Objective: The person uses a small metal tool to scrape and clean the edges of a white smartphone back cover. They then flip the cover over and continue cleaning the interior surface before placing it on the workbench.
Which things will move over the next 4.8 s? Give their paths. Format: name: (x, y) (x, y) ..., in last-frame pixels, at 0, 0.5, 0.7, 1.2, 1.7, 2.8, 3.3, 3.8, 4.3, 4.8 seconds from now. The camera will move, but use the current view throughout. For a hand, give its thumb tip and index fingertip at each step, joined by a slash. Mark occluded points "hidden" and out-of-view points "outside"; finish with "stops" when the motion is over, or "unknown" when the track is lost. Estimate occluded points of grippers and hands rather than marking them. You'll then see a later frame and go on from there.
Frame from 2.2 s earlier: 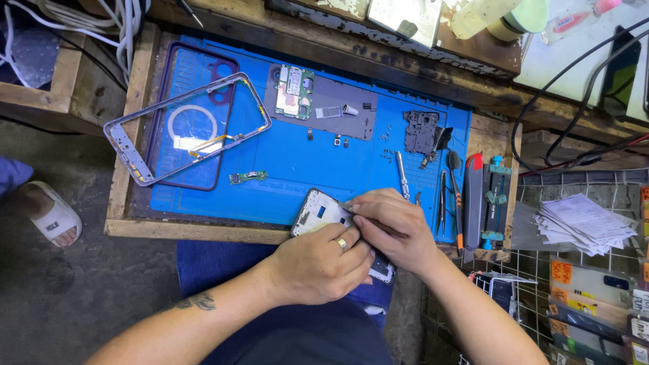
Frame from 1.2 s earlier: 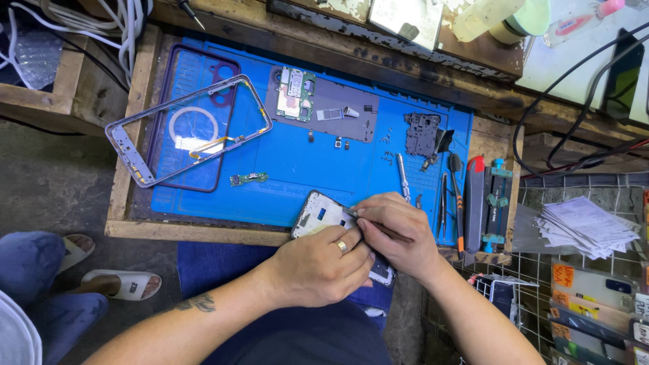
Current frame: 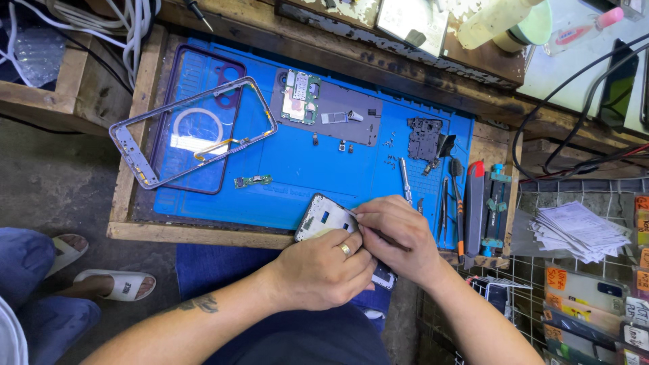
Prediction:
left hand: (363, 287)/(367, 261) (360, 285)/(362, 258) (370, 296)/(363, 276) (371, 292)/(370, 271) (368, 290)/(370, 265) stops

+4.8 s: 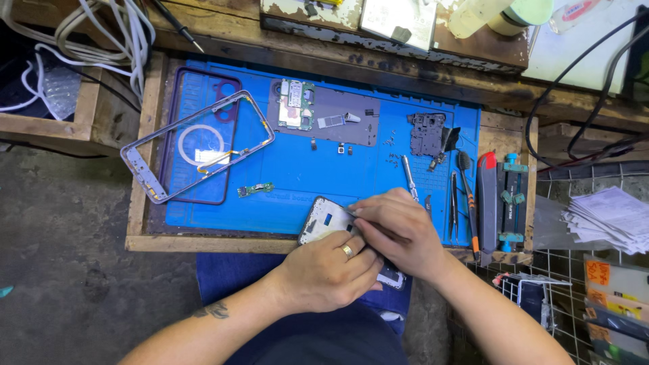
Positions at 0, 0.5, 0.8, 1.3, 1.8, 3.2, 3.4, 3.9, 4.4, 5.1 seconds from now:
small metal scraper with brown handle: (379, 228) (388, 233) (384, 233) (386, 234) (380, 236) (381, 228) (379, 231) (385, 243) (382, 240) (389, 240)
left hand: (375, 287)/(375, 260) (374, 288)/(375, 261) (376, 288)/(377, 262) (374, 288)/(375, 260) (375, 288)/(370, 265) (376, 285)/(367, 264) (373, 290)/(362, 272) (373, 302)/(375, 272) (377, 300)/(376, 271) (376, 297)/(376, 268)
right hand: (361, 224)/(359, 217) (368, 227)/(366, 220) (363, 228)/(361, 217) (369, 232)/(368, 222) (362, 231)/(361, 219) (363, 224)/(359, 213) (362, 224)/(359, 212) (365, 238)/(364, 231) (362, 235)/(360, 226) (369, 236)/(367, 228)

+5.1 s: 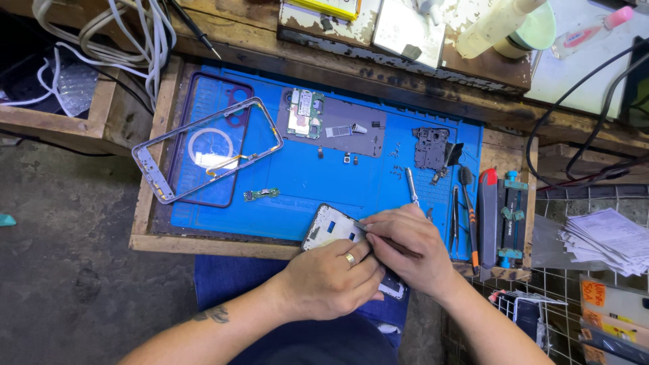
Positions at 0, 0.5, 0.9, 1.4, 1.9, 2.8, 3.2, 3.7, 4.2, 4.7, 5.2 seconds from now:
small metal scraper with brown handle: (390, 242) (383, 238) (390, 238) (388, 243) (376, 232) (389, 237) (390, 232) (387, 236) (386, 236) (378, 234) (392, 232)
right hand: (371, 237)/(369, 230) (363, 235)/(362, 226) (375, 237)/(373, 227) (371, 241)/(369, 229) (357, 227)/(357, 219) (369, 234)/(368, 226) (371, 230)/(368, 221) (368, 236)/(368, 226) (367, 236)/(365, 226) (362, 234)/(360, 224) (372, 232)/(373, 226)

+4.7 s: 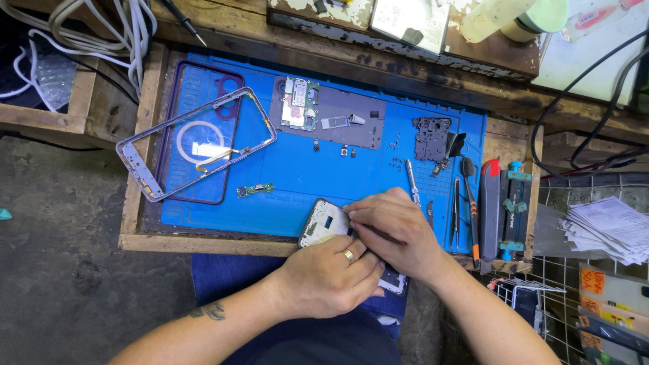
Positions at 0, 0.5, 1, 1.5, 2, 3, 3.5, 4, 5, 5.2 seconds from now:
small metal scraper with brown handle: (375, 230) (389, 227) (383, 227) (388, 230) (386, 231) (382, 230) (391, 215) (363, 218) (394, 210) (503, 238)
right hand: (358, 230)/(356, 219) (369, 227)/(370, 221) (360, 226)/(362, 219) (365, 225)/(368, 223) (363, 226)/(364, 223) (359, 225)/(359, 219) (371, 211)/(366, 199) (345, 213)/(343, 206) (374, 214)/(373, 205) (468, 236)/(474, 227)

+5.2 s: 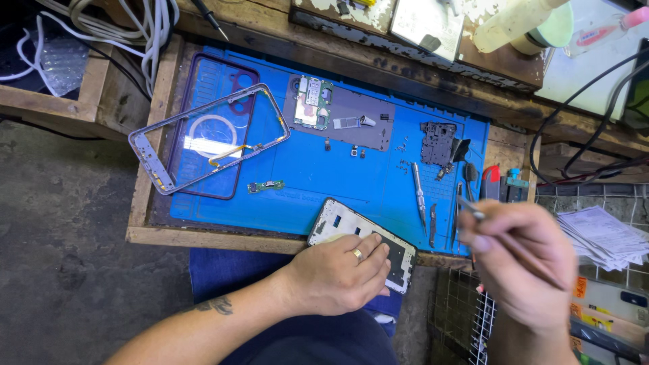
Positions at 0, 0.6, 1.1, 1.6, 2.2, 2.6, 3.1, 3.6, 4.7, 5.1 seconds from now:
small metal scraper with brown handle: (513, 244) (597, 327) (423, 254) (393, 237) (383, 234) (382, 233) (380, 233) (378, 233) (370, 232) (377, 234)
left hand: (382, 293)/(383, 260) (384, 303)/(386, 269) (388, 294)/(391, 267) (357, 284)/(369, 254) (353, 282)/(363, 255) (357, 278)/(365, 254) (356, 279)/(363, 254) (354, 279)/(363, 255) (362, 279)/(365, 252) (362, 280)/(365, 252)
right hand: (478, 242)/(485, 233) (564, 329)/(568, 311) (404, 251)/(395, 231) (373, 235)/(372, 222) (363, 229)/(366, 223) (362, 228)/(365, 222) (361, 230)/(364, 224) (361, 229)/(364, 224) (357, 230)/(357, 221) (362, 229)/(364, 223)

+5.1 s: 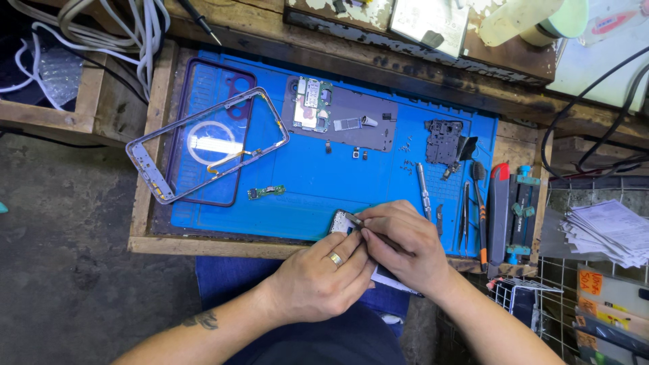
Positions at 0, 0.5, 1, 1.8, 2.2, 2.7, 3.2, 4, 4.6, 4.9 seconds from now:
white smartphone cover panel: (374, 253) (373, 250) (374, 251) (374, 251) (373, 253) (380, 259) (383, 278) (358, 288) stops
small metal scraper with brown handle: (381, 236) (378, 233) (377, 217) (355, 222) (369, 221) (474, 254) (448, 274) (396, 263) (387, 258) (387, 258)
left hand: (367, 285)/(369, 256) (365, 283)/(369, 255) (365, 283)/(369, 254) (367, 286)/(365, 262) (365, 283)/(366, 258) (367, 290)/(368, 261) (360, 299)/(370, 272) (345, 285)/(358, 260) (346, 279)/(356, 259) (346, 279)/(356, 258)
right hand: (366, 232)/(368, 226) (363, 231)/(363, 222) (358, 220)/(354, 202) (343, 217)/(335, 204) (351, 221)/(348, 211) (455, 264)/(447, 246) (424, 272)/(418, 257) (382, 255)/(385, 238) (373, 247)/(378, 238) (372, 245)/(376, 238)

